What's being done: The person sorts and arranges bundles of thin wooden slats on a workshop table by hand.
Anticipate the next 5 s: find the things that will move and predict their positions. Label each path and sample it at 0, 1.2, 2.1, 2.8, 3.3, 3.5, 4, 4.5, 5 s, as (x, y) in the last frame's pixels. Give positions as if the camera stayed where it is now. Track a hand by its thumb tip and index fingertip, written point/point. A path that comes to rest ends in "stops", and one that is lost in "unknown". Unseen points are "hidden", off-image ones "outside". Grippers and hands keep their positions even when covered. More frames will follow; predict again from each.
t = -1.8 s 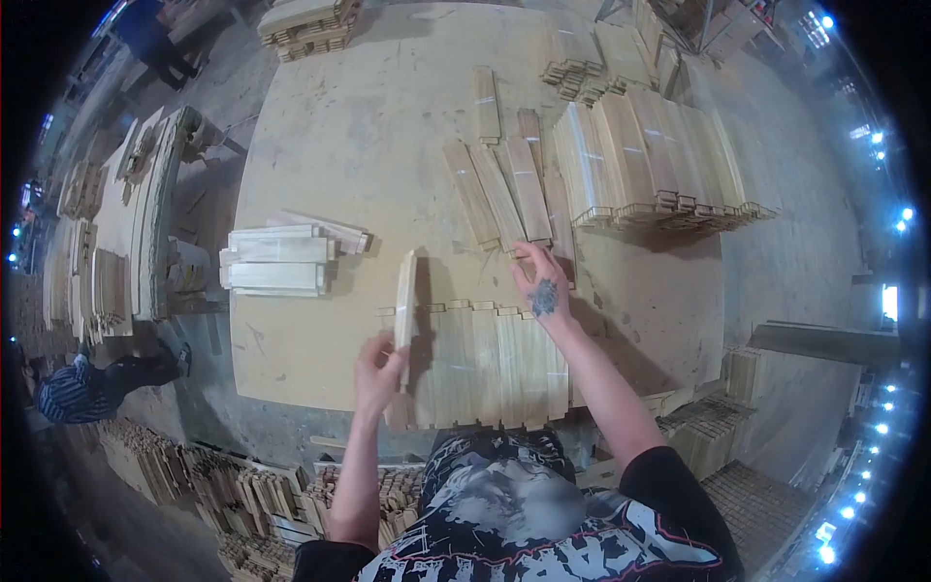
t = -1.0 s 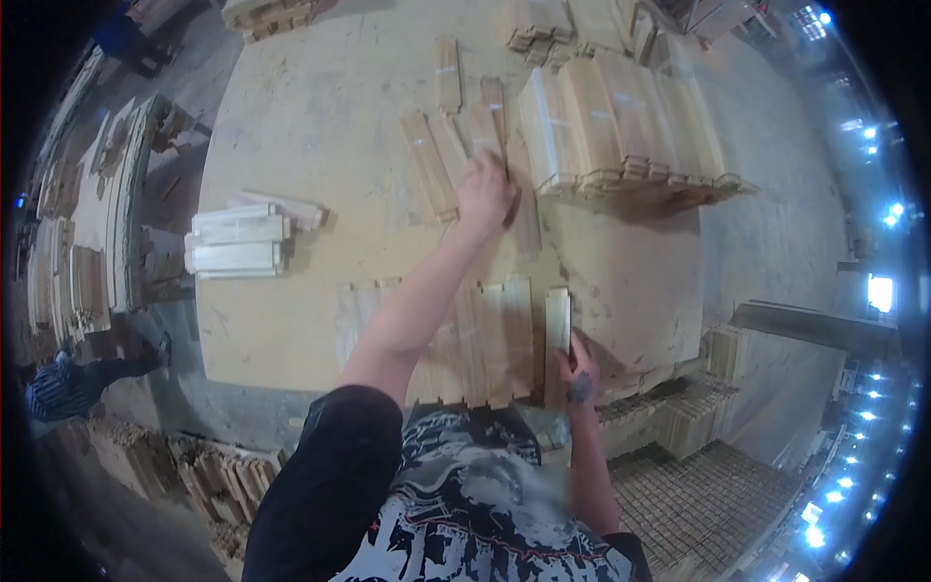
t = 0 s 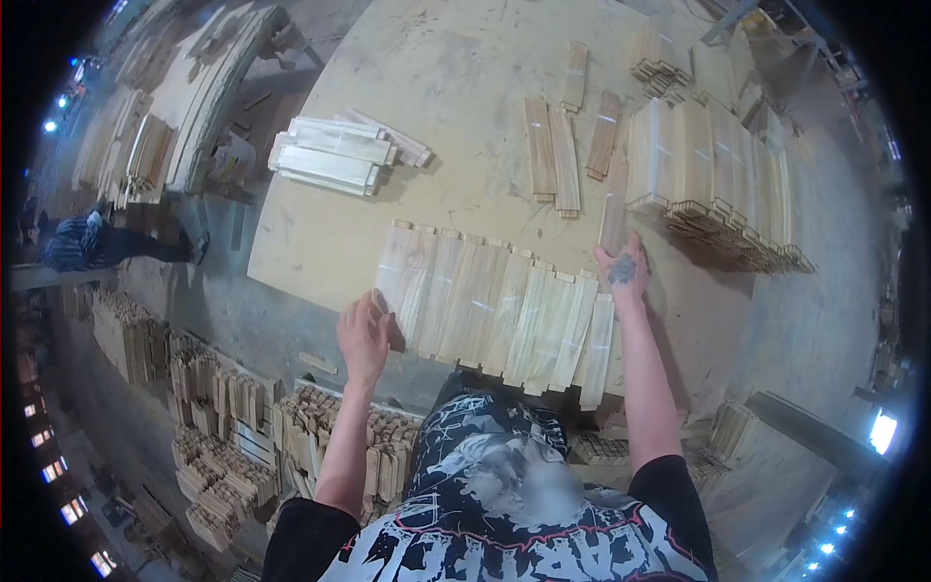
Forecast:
pinkish wooden slat: (614, 207) (359, 272) stops
brown wooden slat: (540, 148) (540, 148) (518, 129) (566, 106) (586, 103) stops
whitish wooden slat: (655, 150) (655, 150) (655, 150) (655, 150) (662, 150) (654, 133) (413, 111) (390, 132) (390, 132)
handful of pale wooden slats: hidden hidden hidden hidden (701, 159) (701, 159) (701, 159) (701, 159) (684, 140)
left hand: (384, 317)/(369, 293) (442, 228)/(431, 206) (517, 165)/(499, 135) (576, 145)/(564, 112) (661, 204)/(649, 156) (650, 171)/(638, 154) (427, 126)/(434, 137) (623, 159)/(606, 169) (654, 178)/(622, 157)
right hand: (603, 247)/(631, 234) (602, 337)/(621, 325) (595, 366)/(605, 358) (593, 369)/(604, 360) (596, 372)/(605, 361) (596, 371)/(606, 360) (638, 285)/(645, 272) (618, 225)/(630, 213) (619, 227)/(637, 210)

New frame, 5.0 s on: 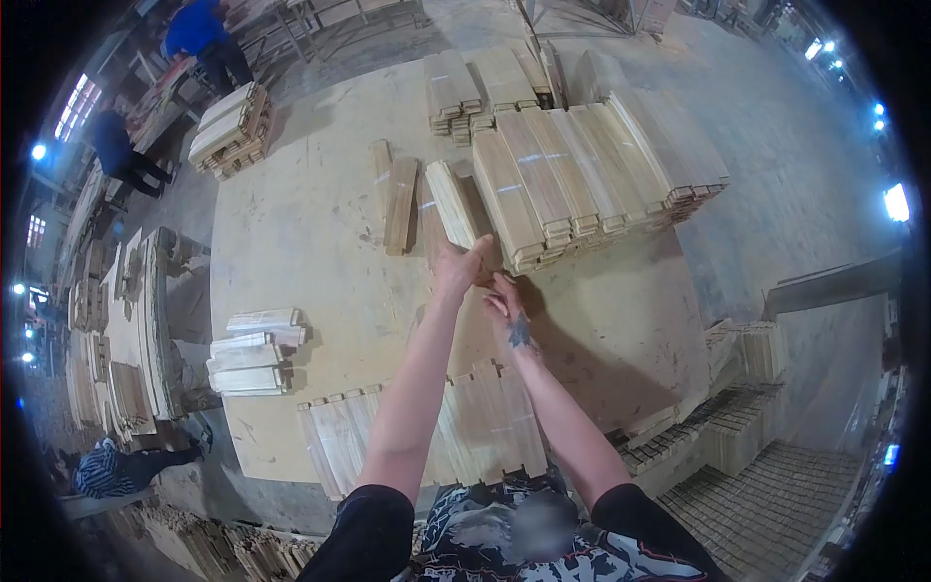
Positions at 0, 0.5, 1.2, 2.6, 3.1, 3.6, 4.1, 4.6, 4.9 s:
handful of pale wooden slats: (458, 208) (420, 276) (486, 444) (665, 407) (619, 424) (504, 461) (438, 487) (550, 448) (584, 422)
light tan wooden slat: hidden hidden hidden (578, 377) (365, 449) (300, 454) stops
cream wooden slat: hidden hidden hidden hidden hidden hidden (415, 477) (434, 438) (455, 443)
left hand: (486, 239)/(454, 236) (449, 274)/(460, 281) (489, 441)/(474, 421) (591, 409)/(567, 387) (382, 471)/(358, 468) (308, 465)/(293, 459) (460, 468)/(445, 444) (450, 439)/(427, 423) (457, 442)/(442, 429)
right hand: (484, 304)/(495, 276) (498, 345)/(496, 328) (512, 418)/(500, 403) (641, 397)/(634, 390) (606, 406)/(599, 394) (523, 447)/(522, 425) (474, 462)/(479, 440) (548, 436)/(543, 421) (571, 417)/(578, 399)

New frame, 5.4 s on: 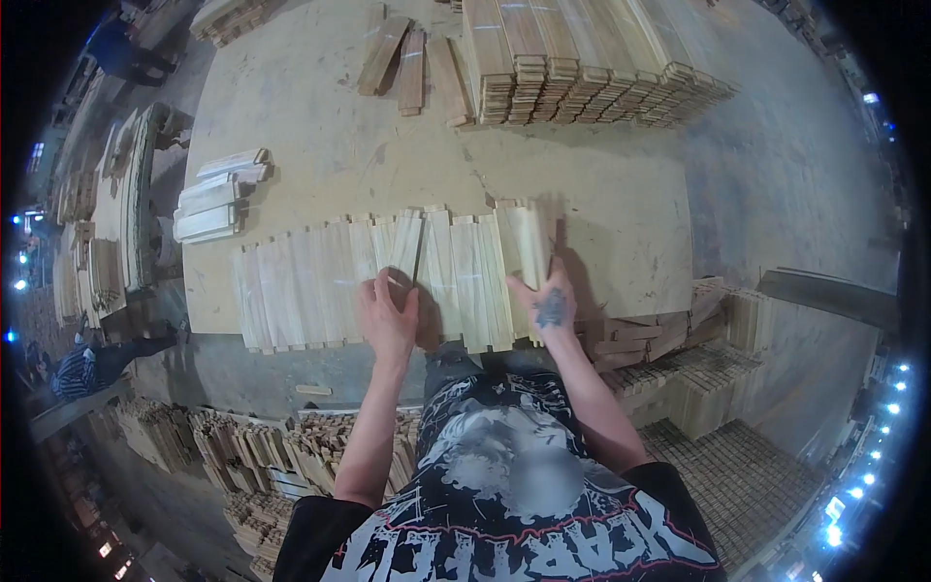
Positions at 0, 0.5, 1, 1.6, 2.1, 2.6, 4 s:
handful of pale wooden slats: (528, 259) (527, 267) (589, 280) (586, 279) (570, 286) (615, 273) (590, 258)
cream wooden slat: (407, 259) (395, 261) (387, 268) (328, 260) (212, 200) stops
left hand: (412, 293)/(387, 271) (401, 293)/(388, 277) (398, 297)/(369, 276) (341, 280)/(314, 268) (233, 196)/(205, 207) (558, 312)/(564, 281) (439, 298)/(431, 271)
right hand: (515, 280)/(542, 264) (522, 291)/(550, 270) (576, 284)/(567, 283) (578, 282)/(571, 277) (561, 287)/(570, 288) (595, 271)/(599, 280) (605, 263)/(614, 249)

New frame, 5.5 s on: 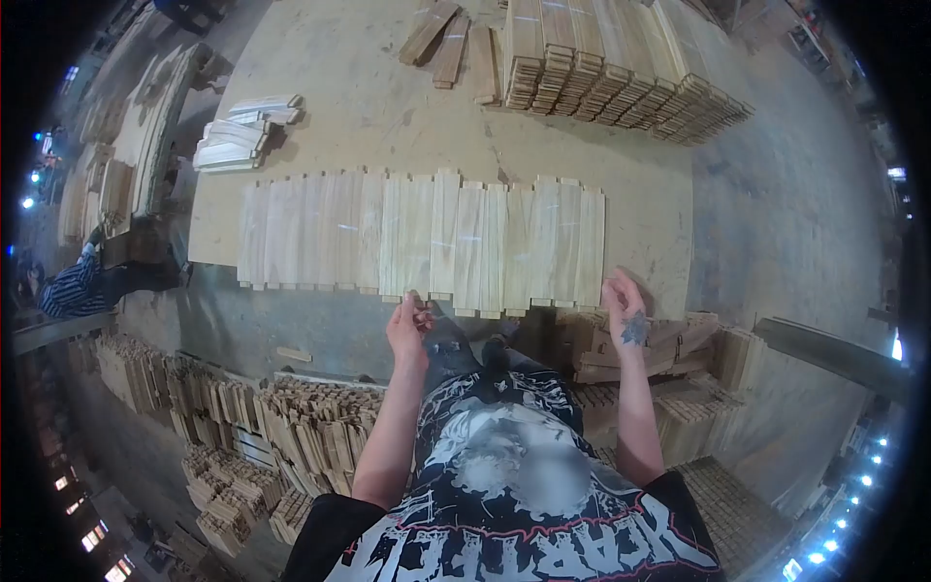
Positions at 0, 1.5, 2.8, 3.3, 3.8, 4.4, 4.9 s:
bundle of pale yellow slats: (495, 243) (495, 243) (491, 265) (490, 267) (491, 268) (483, 266) (492, 279)
left hand: (408, 295)/(419, 306) (390, 295)/(399, 307) (398, 313)/(404, 317) (419, 306)/(421, 311) (438, 304)/(439, 299) (489, 326)/(473, 317) (455, 263)/(522, 243)
right hand: (607, 288)/(616, 271) (578, 275)/(587, 258) (582, 311)/(588, 300) (557, 310)/(569, 300) (538, 312)/(548, 298) (511, 318)/(525, 283) (470, 325)/(536, 295)

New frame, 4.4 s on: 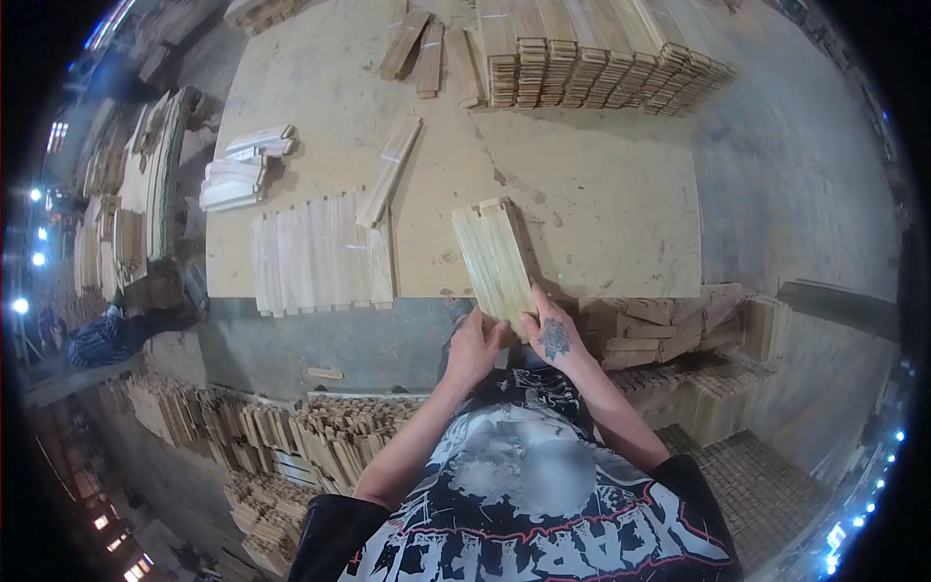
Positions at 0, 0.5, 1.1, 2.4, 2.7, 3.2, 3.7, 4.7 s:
bundle of pale yellow slats: (495, 266) (506, 273) (505, 270) (546, 292) (511, 292) (300, 324) (183, 303) (206, 13)
left hand: (503, 327)/(487, 319) (461, 269)/(523, 241) (483, 255)/(537, 223) (482, 286)/(551, 245) (472, 350)/(495, 264) (298, 374)/(286, 323) (177, 336)/(189, 309) (203, 18)/(206, 11)
right hand: (524, 316)/(534, 279) (485, 327)/(545, 290) (495, 327)/(560, 318) (607, 341)/(584, 306) (518, 316)/(541, 279) (274, 339)/(305, 300) (170, 317)/(192, 277) (258, 217)/(270, 204)

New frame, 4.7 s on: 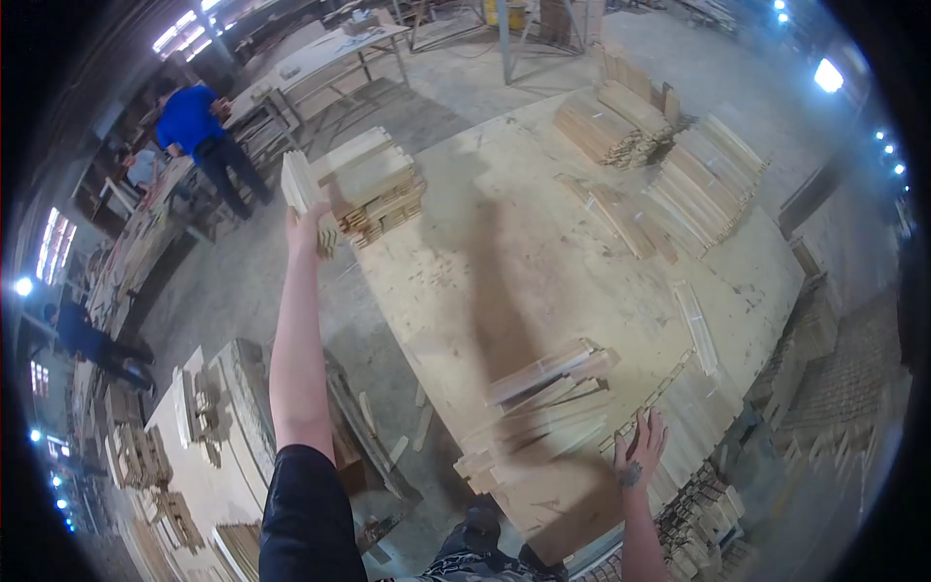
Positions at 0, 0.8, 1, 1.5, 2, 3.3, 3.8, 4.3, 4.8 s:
pale slat with white mark: (695, 326) (695, 326) (695, 326) (695, 326) (695, 326) (695, 326) (697, 321) (729, 361) (741, 356)
bundle of pale yellow slats: (307, 201) (333, 164) (341, 179) (341, 179) (341, 179) hidden hidden hidden hidden
left hand: (323, 205)/(303, 198) (359, 163)/(314, 161) (408, 229)/(367, 214) (560, 440)/(534, 420) (691, 435)/(680, 423) (644, 545)/(631, 548) (646, 504)/(635, 500) (645, 500)/(632, 496) (670, 489)/(658, 488)
right hand: (621, 439)/(644, 414) (620, 438)/(643, 414) (621, 438)/(644, 416) (633, 455)/(655, 434) (726, 508)/(730, 498) (726, 324)/(719, 312) (717, 331)/(713, 311) (744, 387)/(743, 369) (757, 379)/(755, 368)

